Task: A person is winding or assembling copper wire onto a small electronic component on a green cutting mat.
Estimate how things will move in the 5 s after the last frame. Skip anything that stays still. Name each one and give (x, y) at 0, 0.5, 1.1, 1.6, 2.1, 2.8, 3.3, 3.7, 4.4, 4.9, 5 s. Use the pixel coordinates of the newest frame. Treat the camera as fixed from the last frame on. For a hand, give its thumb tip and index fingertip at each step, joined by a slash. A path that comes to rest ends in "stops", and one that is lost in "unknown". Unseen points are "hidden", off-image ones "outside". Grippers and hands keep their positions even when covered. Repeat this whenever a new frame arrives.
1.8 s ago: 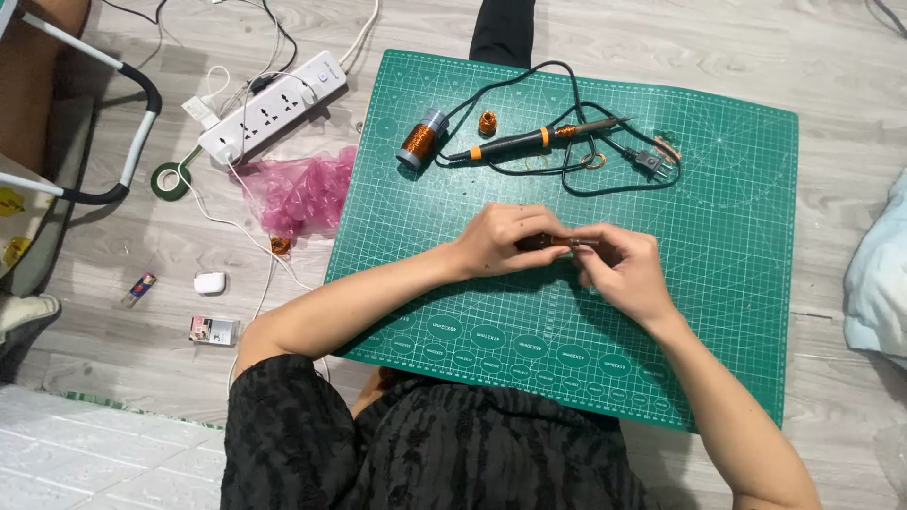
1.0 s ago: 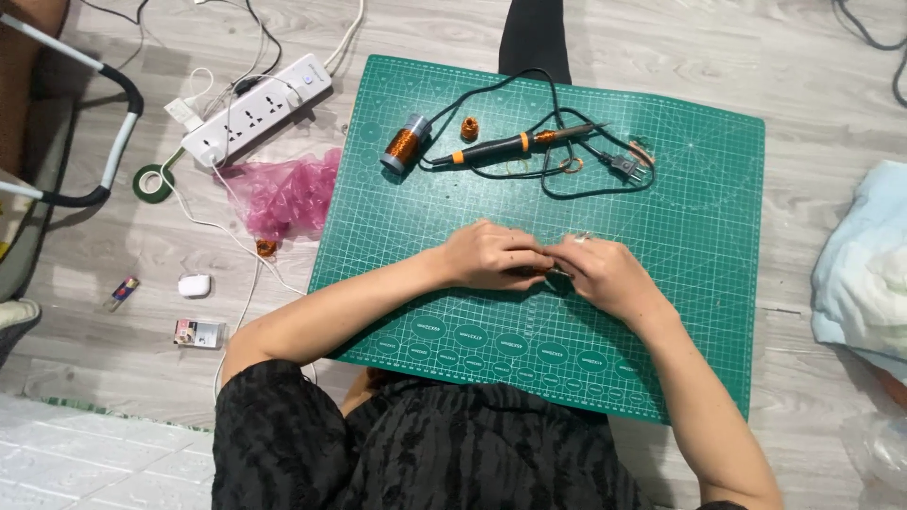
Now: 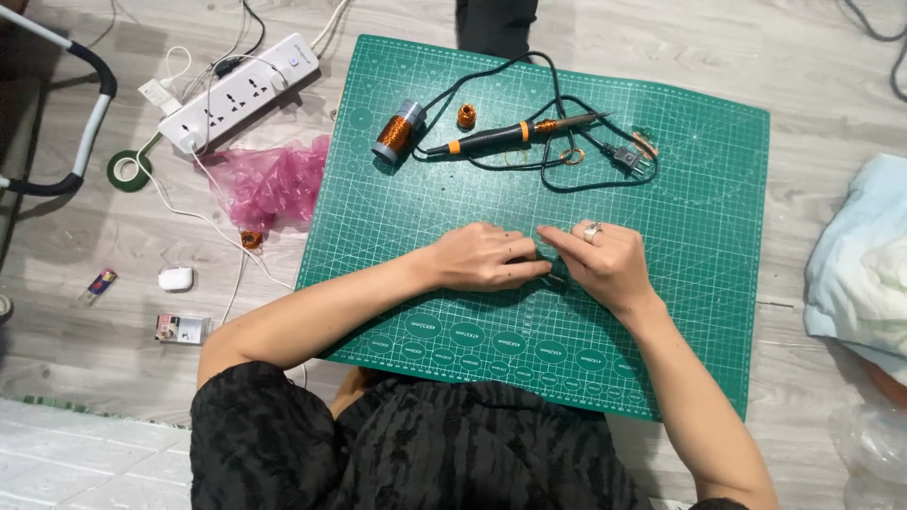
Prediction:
small dark metal-tipped component wound with copper wire: (534, 268) (530, 255) (522, 216) (530, 248) (531, 254) (527, 250) (531, 230) (533, 231) (534, 231) (540, 245) (541, 247)
left hand: (529, 269)/(545, 263) (537, 259)/(559, 223) (540, 229)/(540, 208) (539, 257)/(538, 244) (540, 262)/(538, 254) (529, 260)/(539, 237) (536, 241)/(552, 213) (540, 242)/(550, 222) (539, 240)/(549, 222) (539, 254)/(552, 238) (541, 253)/(551, 241)
right hand: (553, 229)/(547, 235) (558, 222)/(561, 233) (568, 233)/(544, 232) (553, 245)/(538, 242) (562, 242)/(538, 240) (552, 240)/(559, 246) (564, 237)/(554, 239) (567, 243)/(553, 238) stops

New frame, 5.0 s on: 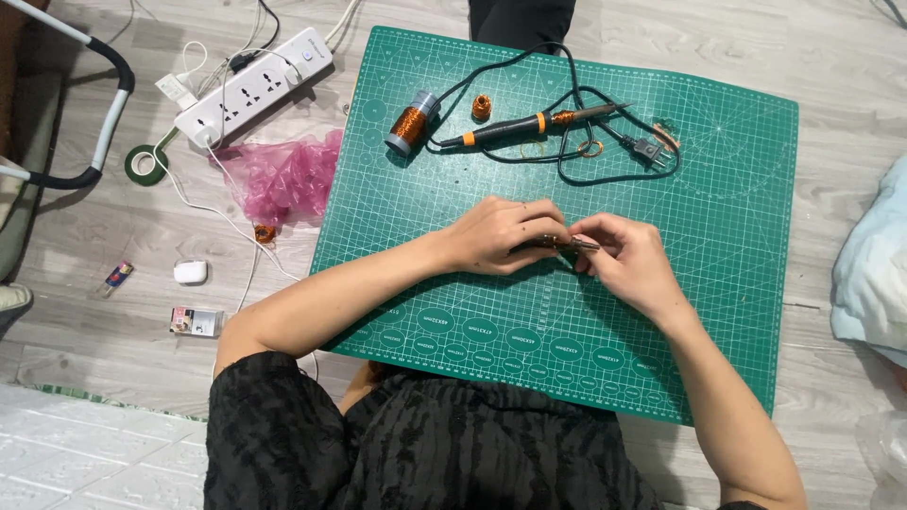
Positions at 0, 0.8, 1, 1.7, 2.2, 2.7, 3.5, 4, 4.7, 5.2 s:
small dark metal-tipped component wound with copper wire: (556, 242) (555, 251) (558, 248) (556, 245) (556, 225) (555, 220) (552, 218) (551, 214) (551, 222) (552, 222)
left hand: (556, 249)/(567, 236) (556, 260)/(569, 245) (556, 258)/(570, 241) (561, 251)/(561, 238) (560, 232)/(563, 217) (558, 226)/(560, 213) (558, 226)/(563, 210) (560, 220)/(563, 207) (563, 229)/(570, 216) (551, 218)/(560, 220)

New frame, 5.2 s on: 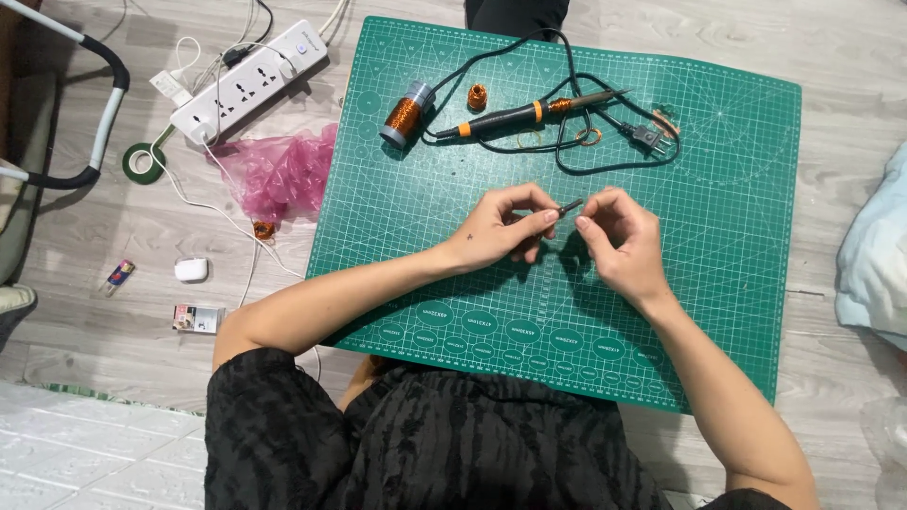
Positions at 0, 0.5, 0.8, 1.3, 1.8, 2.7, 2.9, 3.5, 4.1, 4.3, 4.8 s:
right hand: (579, 217)/(582, 217) (568, 219)/(570, 215) (574, 216)/(571, 215) (569, 219)/(568, 218) (572, 224)/(565, 220) (576, 231)/(571, 228) (574, 232)/(569, 230) (572, 223)/(569, 221) (561, 229)/(561, 222) stops

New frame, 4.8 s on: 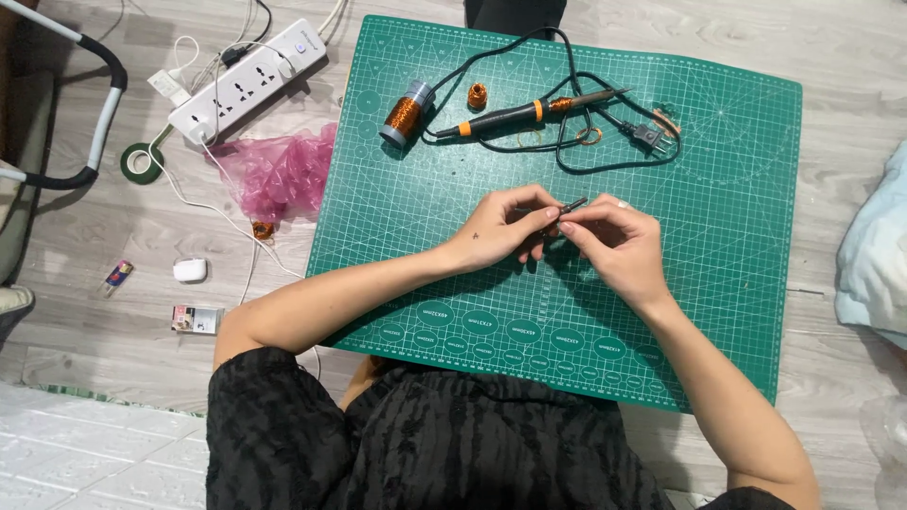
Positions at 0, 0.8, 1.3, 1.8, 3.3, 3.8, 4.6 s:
left hand: (550, 209)/(560, 218) (554, 224)/(559, 236) (550, 233)/(560, 238) stops

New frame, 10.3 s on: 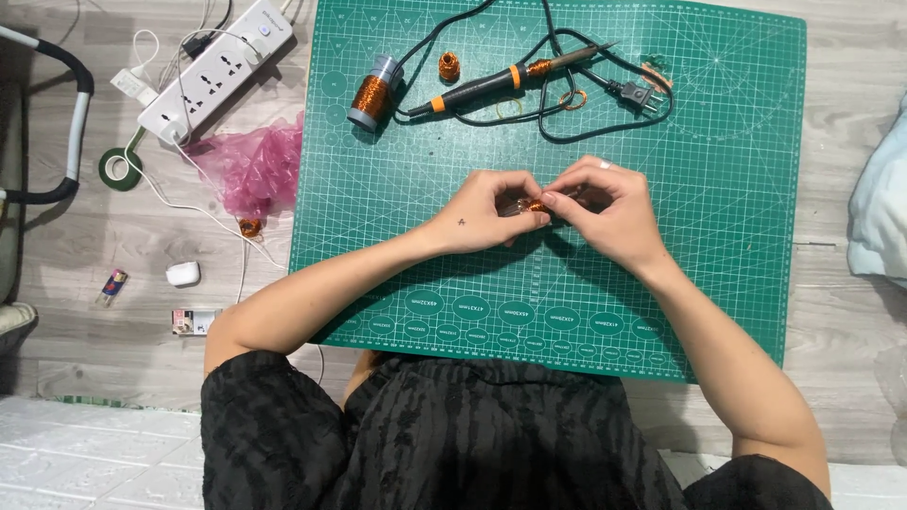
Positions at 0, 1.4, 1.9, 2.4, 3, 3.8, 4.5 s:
small dark metal-tipped component wound with copper wire: (534, 205) (527, 208) (525, 210) (530, 205) (532, 191) stops
left hand: (537, 218)/(542, 208) (534, 206)/(543, 209) (532, 201)/(542, 209) (534, 197)/(544, 203) (528, 184)/(541, 185) (528, 183)/(540, 179) (530, 183)/(539, 178)
right hand: (545, 198)/(547, 195) (548, 207)/(548, 199) (548, 203)/(549, 197) (552, 201)/(547, 204) (549, 198)/(545, 195) (545, 190)/(546, 189) (559, 183)/(539, 188)

